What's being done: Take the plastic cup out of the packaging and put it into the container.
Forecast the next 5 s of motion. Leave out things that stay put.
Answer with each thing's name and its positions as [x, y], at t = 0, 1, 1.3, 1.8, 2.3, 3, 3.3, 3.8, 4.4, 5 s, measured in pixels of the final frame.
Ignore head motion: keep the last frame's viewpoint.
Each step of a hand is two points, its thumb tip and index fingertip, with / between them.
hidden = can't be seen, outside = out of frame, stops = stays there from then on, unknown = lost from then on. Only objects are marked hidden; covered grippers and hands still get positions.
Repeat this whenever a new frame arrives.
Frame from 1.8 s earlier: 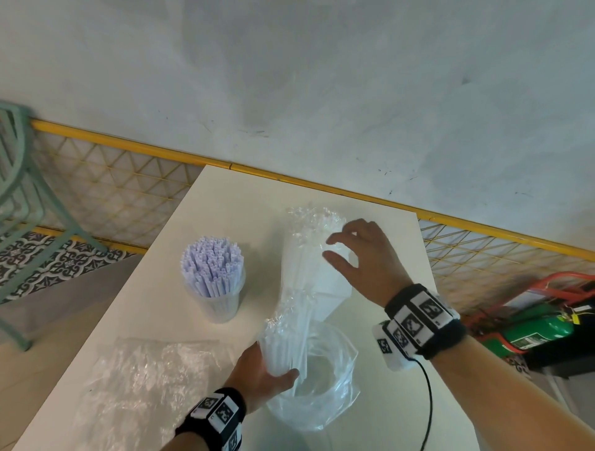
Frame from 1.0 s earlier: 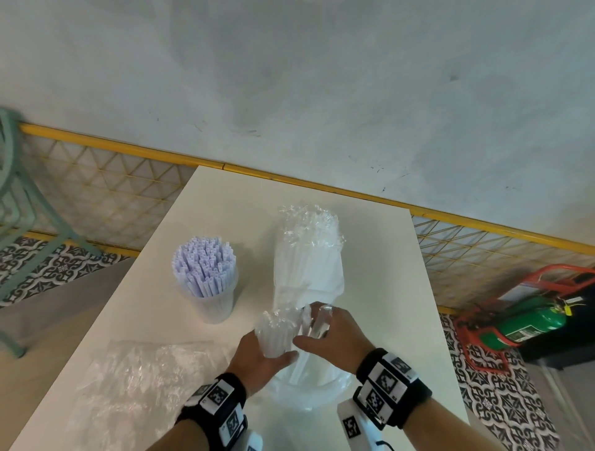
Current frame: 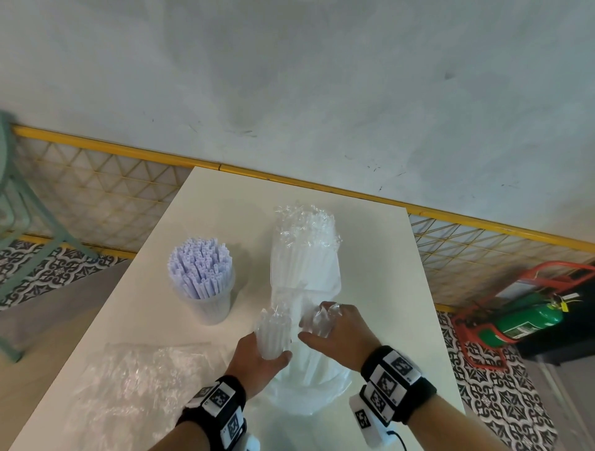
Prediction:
bundle of clear wrapped straws: [273, 335] [276, 330] [277, 329] [276, 330] [279, 331] [289, 332] [286, 336] [281, 337] stops
handful of clear wrapped straws: [318, 327] [320, 206] [314, 243] hidden hidden hidden hidden hidden hidden hidden
handful of clear wrapped straws: hidden hidden hidden hidden hidden hidden hidden [313, 328] [346, 236] [322, 259]
left hand: [292, 355]/[282, 343] [291, 349]/[281, 345] [291, 348]/[280, 345] [292, 349]/[281, 348] [291, 350]/[279, 349] [309, 354]/[300, 333] [309, 353]/[297, 333] [308, 353]/[302, 332] [295, 357]/[297, 353] [293, 358]/[295, 353]
right hand: [301, 333]/[310, 329] [305, 193]/[313, 191] [295, 251]/[308, 237] [294, 251]/[309, 181] [303, 265]/[296, 250] [295, 351]/[288, 309] [294, 344]/[304, 324] [291, 344]/[302, 331] [341, 218]/[356, 219] [306, 272]/[323, 244]

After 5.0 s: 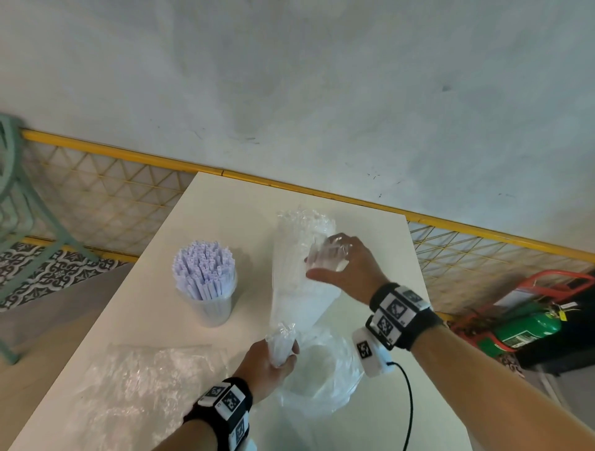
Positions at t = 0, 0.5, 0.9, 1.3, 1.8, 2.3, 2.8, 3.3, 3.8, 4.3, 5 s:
bundle of clear wrapped straws: [281, 344] [283, 345] [283, 344] [283, 344] [283, 344] [292, 346] [303, 338] [326, 283] [313, 220] [319, 220] [306, 257]
left hand: [293, 360]/[295, 355] [294, 359]/[297, 356] [295, 358]/[297, 355] [294, 358]/[298, 354] [294, 358]/[297, 355] [310, 359]/[305, 352] [309, 380]/[298, 324] [277, 309]/[287, 287] [267, 321]/[287, 283] [267, 308]/[283, 294] [291, 298]/[288, 295]
right hand: [307, 275]/[324, 248] [299, 247]/[301, 207] [298, 273]/[293, 248] [289, 278]/[289, 275] [289, 274]/[283, 248] [284, 373]/[271, 326] [289, 351]/[296, 336] [312, 275]/[320, 278] [305, 208]/[310, 202] [314, 201]/[322, 198] [301, 295]/[302, 229]

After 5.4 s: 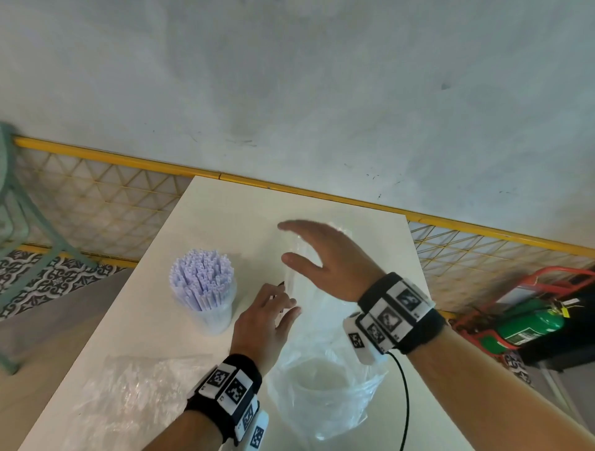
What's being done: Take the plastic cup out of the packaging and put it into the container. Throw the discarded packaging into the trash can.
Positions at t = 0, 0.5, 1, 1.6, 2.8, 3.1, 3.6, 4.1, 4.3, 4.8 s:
translucent plastic packaging bag: [325, 387] [325, 387] [325, 387] [325, 387] [348, 403] [443, 449] [383, 448] outside [306, 431] [422, 374]
left hand: [299, 309]/[293, 309] [297, 312]/[294, 309] [299, 308]/[292, 309] [301, 311]/[294, 312] [315, 335]/[306, 309] [379, 406]/[371, 374] [298, 317]/[308, 303] [226, 338]/[248, 267] [227, 330]/[240, 250] [241, 356]/[273, 249]
right hand: [285, 255]/[280, 224] [282, 313]/[285, 267] [297, 287]/[292, 253] [310, 270]/[314, 237] [368, 366]/[367, 367] [387, 343]/[375, 347] [405, 379]/[405, 324] [409, 381]/[415, 296] [415, 396]/[427, 280] [453, 385]/[450, 266]

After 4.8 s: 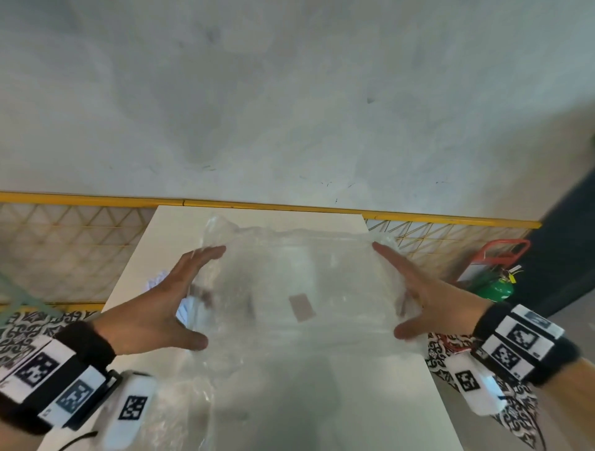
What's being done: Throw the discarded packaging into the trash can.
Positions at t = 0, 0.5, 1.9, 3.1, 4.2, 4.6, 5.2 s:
translucent plastic packaging bag: [302, 292] [314, 287] [351, 344] [307, 338] [98, 398] [136, 384] [227, 374]
crinkled clear plastic wrapper: [177, 414] [177, 414] [177, 414] [177, 414] outside [220, 443] [280, 358]
left hand: [211, 347]/[227, 250] [258, 349]/[261, 241] [341, 352]/[349, 344] [292, 339]/[303, 324] [76, 415]/[89, 399] [156, 396]/[144, 402] [246, 347]/[248, 373]
right hand: [392, 338]/[375, 244] [394, 318]/[368, 224] [341, 281]/[328, 289] [334, 325]/[311, 312] [216, 417]/[199, 398] [278, 363]/[252, 376] [319, 329]/[335, 276]

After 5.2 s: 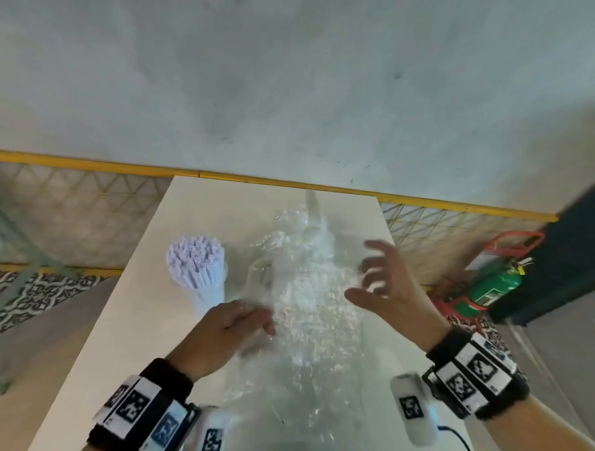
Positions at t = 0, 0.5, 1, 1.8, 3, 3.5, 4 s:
translucent plastic packaging bag: [253, 333] [277, 331] [300, 332] [300, 327] hidden hidden hidden
crinkled clear plastic wrapper: [305, 321] [342, 333] [355, 326] [349, 312] [352, 293] [353, 296] [340, 281]
left hand: [271, 310]/[272, 334] [277, 275]/[298, 322] [300, 287]/[309, 322] [305, 281]/[317, 321] [352, 306]/[343, 311] [342, 308]/[343, 300] [350, 298]/[319, 272]
right hand: [344, 297]/[360, 249] [378, 298]/[359, 290] [393, 289]/[361, 300] [373, 320]/[357, 288] [333, 312]/[339, 264] [329, 308]/[336, 244] [366, 282]/[362, 273]

